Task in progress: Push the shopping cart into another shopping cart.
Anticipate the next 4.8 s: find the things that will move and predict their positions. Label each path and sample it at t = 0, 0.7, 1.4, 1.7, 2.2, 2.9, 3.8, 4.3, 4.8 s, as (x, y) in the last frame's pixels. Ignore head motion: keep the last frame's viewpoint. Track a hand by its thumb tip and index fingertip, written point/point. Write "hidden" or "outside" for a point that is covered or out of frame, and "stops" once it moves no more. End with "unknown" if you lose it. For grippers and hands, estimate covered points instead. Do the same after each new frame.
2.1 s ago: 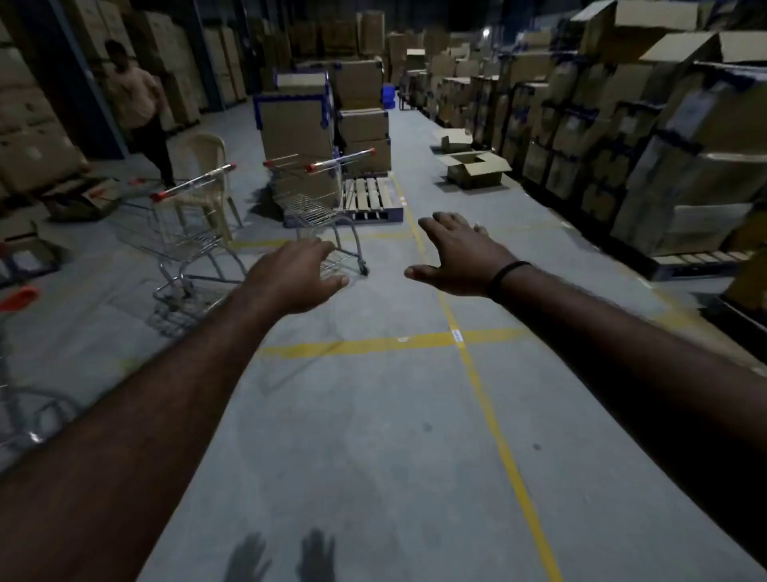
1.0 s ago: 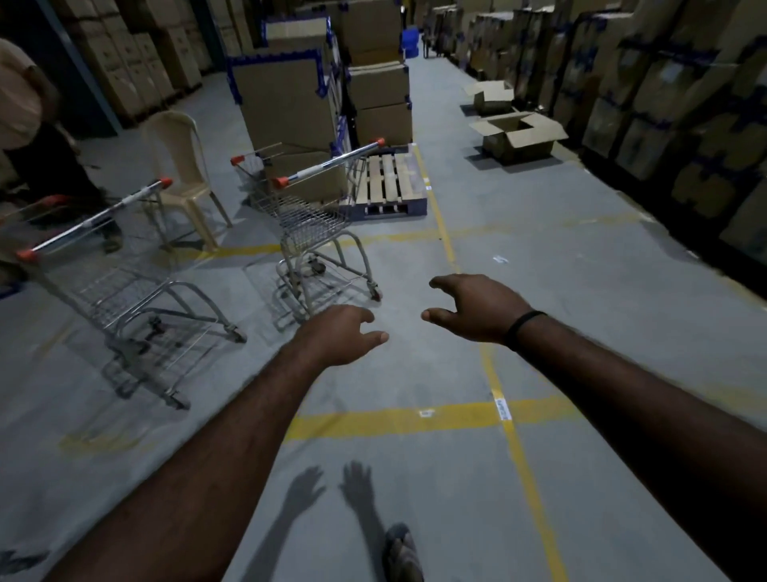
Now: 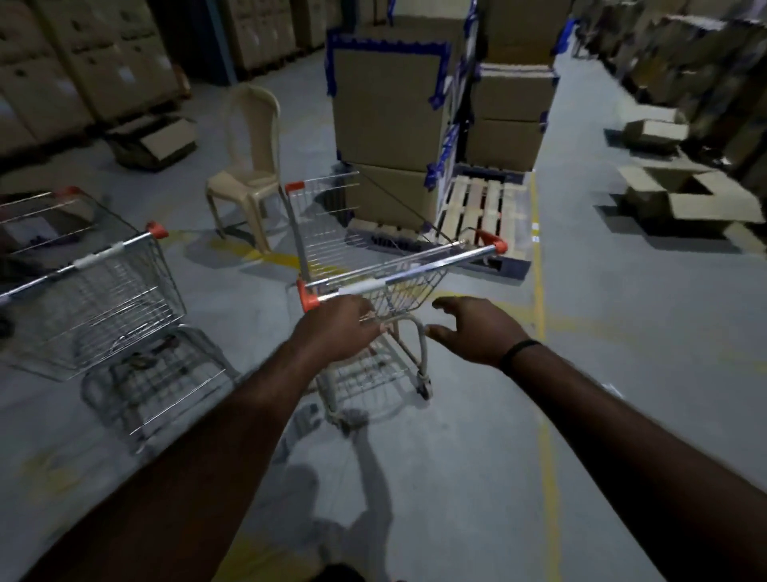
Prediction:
wire shopping cart with one orange front corner: (372, 276) (368, 270) (359, 283) (358, 292) (348, 336) (309, 437) outside outside hidden
left hand: (387, 324)/(372, 314) (371, 265)/(360, 280) (386, 287)/(372, 313) (415, 306)/(399, 346) (492, 383)/(449, 397) (545, 475)/(482, 518) outside outside unknown
right hand: (423, 327)/(435, 300) (406, 268)/(435, 273) (445, 282)/(467, 285) (473, 299)/(484, 298) (536, 358)/(493, 322) (576, 420)/(486, 388) outside outside unknown

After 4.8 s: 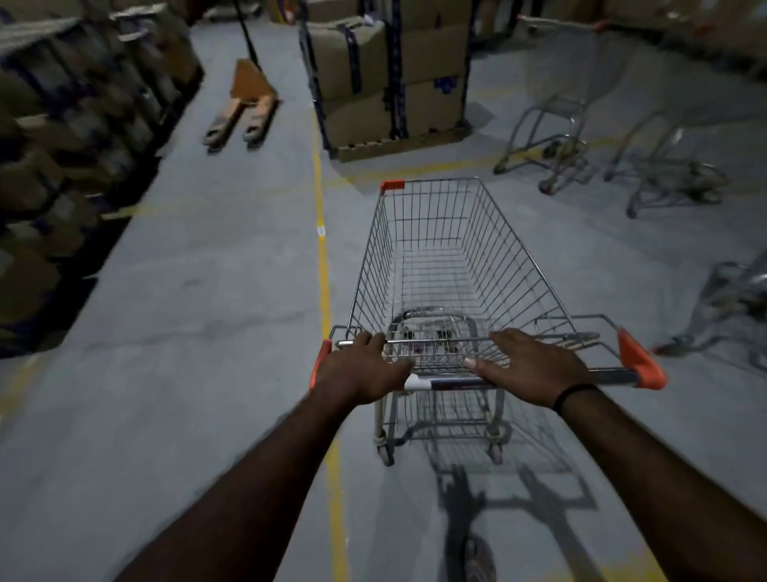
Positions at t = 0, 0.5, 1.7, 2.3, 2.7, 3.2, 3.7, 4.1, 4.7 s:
wire shopping cart with one orange front corner: (441, 298) (404, 209) (344, 88) (316, 69) (291, 56) (264, 48) (239, 43) (208, 45) (185, 44)
left hand: (412, 358)/(385, 333) (379, 260)/(355, 255) (334, 120)/(317, 129) (313, 94)/(301, 104) (291, 81)/(282, 91) (273, 70)/(264, 84) (251, 65)/(243, 80) (223, 65)/(216, 80) (201, 63)/(194, 79)
right hand: (469, 359)/(490, 326) (425, 251)/(435, 239) (358, 107)/(363, 112) (334, 84)/(336, 90) (310, 69)/(313, 79) (288, 60)/(286, 70) (261, 56)/(257, 67) (231, 54)/(227, 67) (208, 54)/(202, 67)

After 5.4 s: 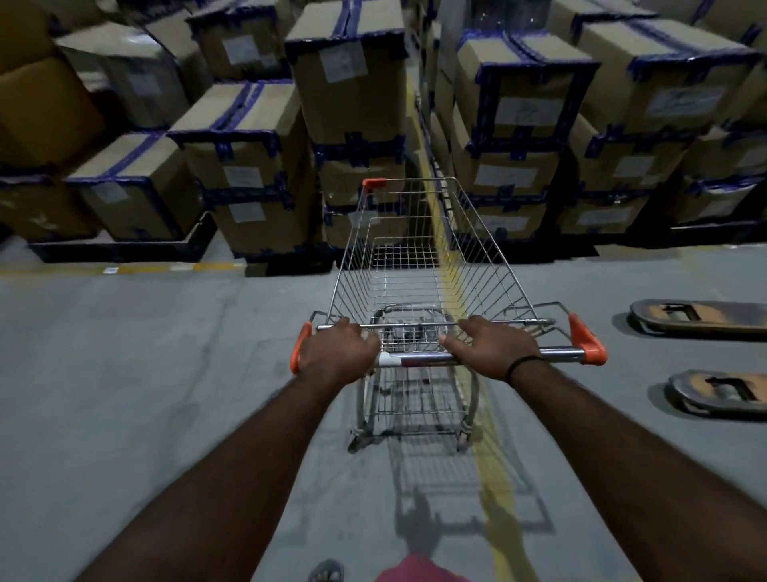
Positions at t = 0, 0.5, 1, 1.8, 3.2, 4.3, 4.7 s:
wire shopping cart with one orange front corner: (417, 290) (416, 290) (435, 306) stops
left hand: (374, 329)/(358, 330) (374, 336)/(348, 344) (192, 419)/(172, 409) unknown
right hand: (440, 336)/(459, 317) (423, 337)/(445, 326) (208, 408)/(239, 365) unknown

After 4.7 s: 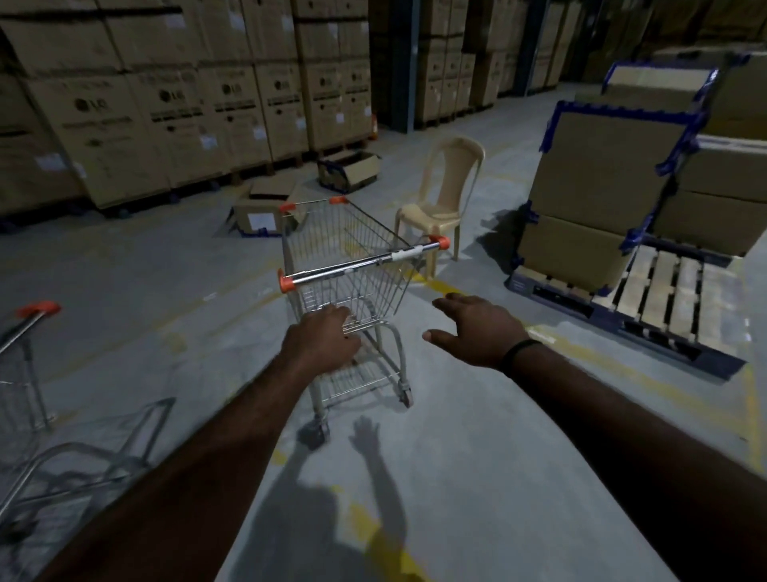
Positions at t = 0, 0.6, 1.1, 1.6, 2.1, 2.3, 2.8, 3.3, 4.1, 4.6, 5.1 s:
wire shopping cart with orange corners: (350, 282) (331, 284) (333, 288) (316, 299) (295, 325) (285, 345) (275, 436) outside outside outside hidden
left hand: (365, 341)/(351, 317) (349, 263)/(328, 260) (343, 279)/(322, 284) (366, 289)/(346, 296) (405, 296)/(381, 312) (418, 309)/(394, 329) (499, 357)/(478, 399) (562, 429)/(536, 506) (591, 581)/outside outside unknown
right hand: (425, 332)/(436, 298) (377, 249)/(378, 235) (361, 248)/(370, 262) (382, 258)/(385, 268) (409, 260)/(397, 277) (415, 275)/(403, 288) (464, 333)/(448, 342) (520, 411)/(474, 424) (526, 553)/(464, 562) outside unknown

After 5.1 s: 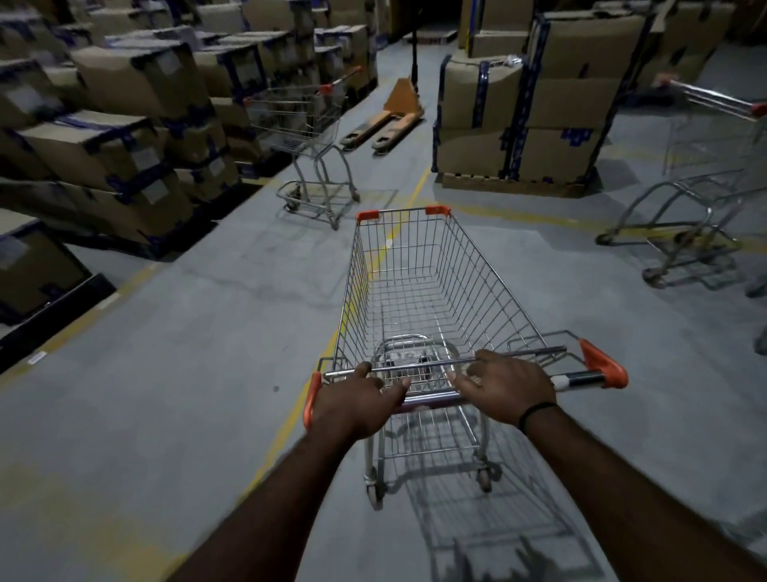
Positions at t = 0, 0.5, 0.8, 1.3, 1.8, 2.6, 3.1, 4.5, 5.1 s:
wire shopping cart with orange corners: (413, 322) (402, 220) (381, 189) (339, 151) (330, 127) (322, 109) (299, 103) (288, 84) hidden
left hand: (408, 378)/(386, 386) (391, 257)/(378, 286) (376, 217)/(366, 246) (346, 169)/(338, 191) (337, 143)/(331, 169) (329, 119)/(316, 136) (310, 116)/(303, 128) (351, 93)/(346, 95) (460, 78)/(461, 77)
right hand: (449, 371)/(470, 376) (419, 252)/(431, 263) (400, 213)/(412, 228) (373, 163)/(382, 175) (354, 138)/(360, 143) (346, 130)/(346, 128) (331, 118)/(328, 116) (354, 81)/(356, 82) (466, 76)/(475, 77)

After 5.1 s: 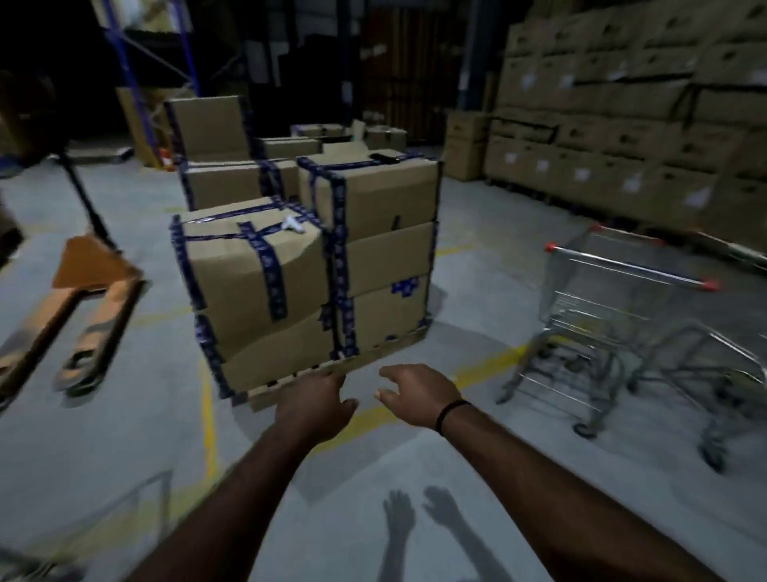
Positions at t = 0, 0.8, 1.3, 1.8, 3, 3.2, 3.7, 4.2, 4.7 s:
wire shopping cart with orange corners: (599, 314) (599, 314) (599, 314) (599, 314) (575, 304) (566, 304) (548, 316) (535, 342) (510, 374)
left hand: (359, 395)/(343, 374) (496, 304)/(489, 293) (565, 278)/(564, 266) (607, 255)/(602, 245) (629, 263)/(606, 278) (645, 270)/(618, 286) (684, 295)/(636, 299) (742, 334)/(676, 342) (748, 374)/(690, 391)
right hand: (376, 389)/(384, 368) (531, 305)/(539, 299) (596, 282)/(609, 274) (648, 255)/(656, 248) (659, 271)/(652, 279) (673, 280)/(664, 290) (714, 303)/(688, 309) outside/(720, 336) outside/(728, 352)

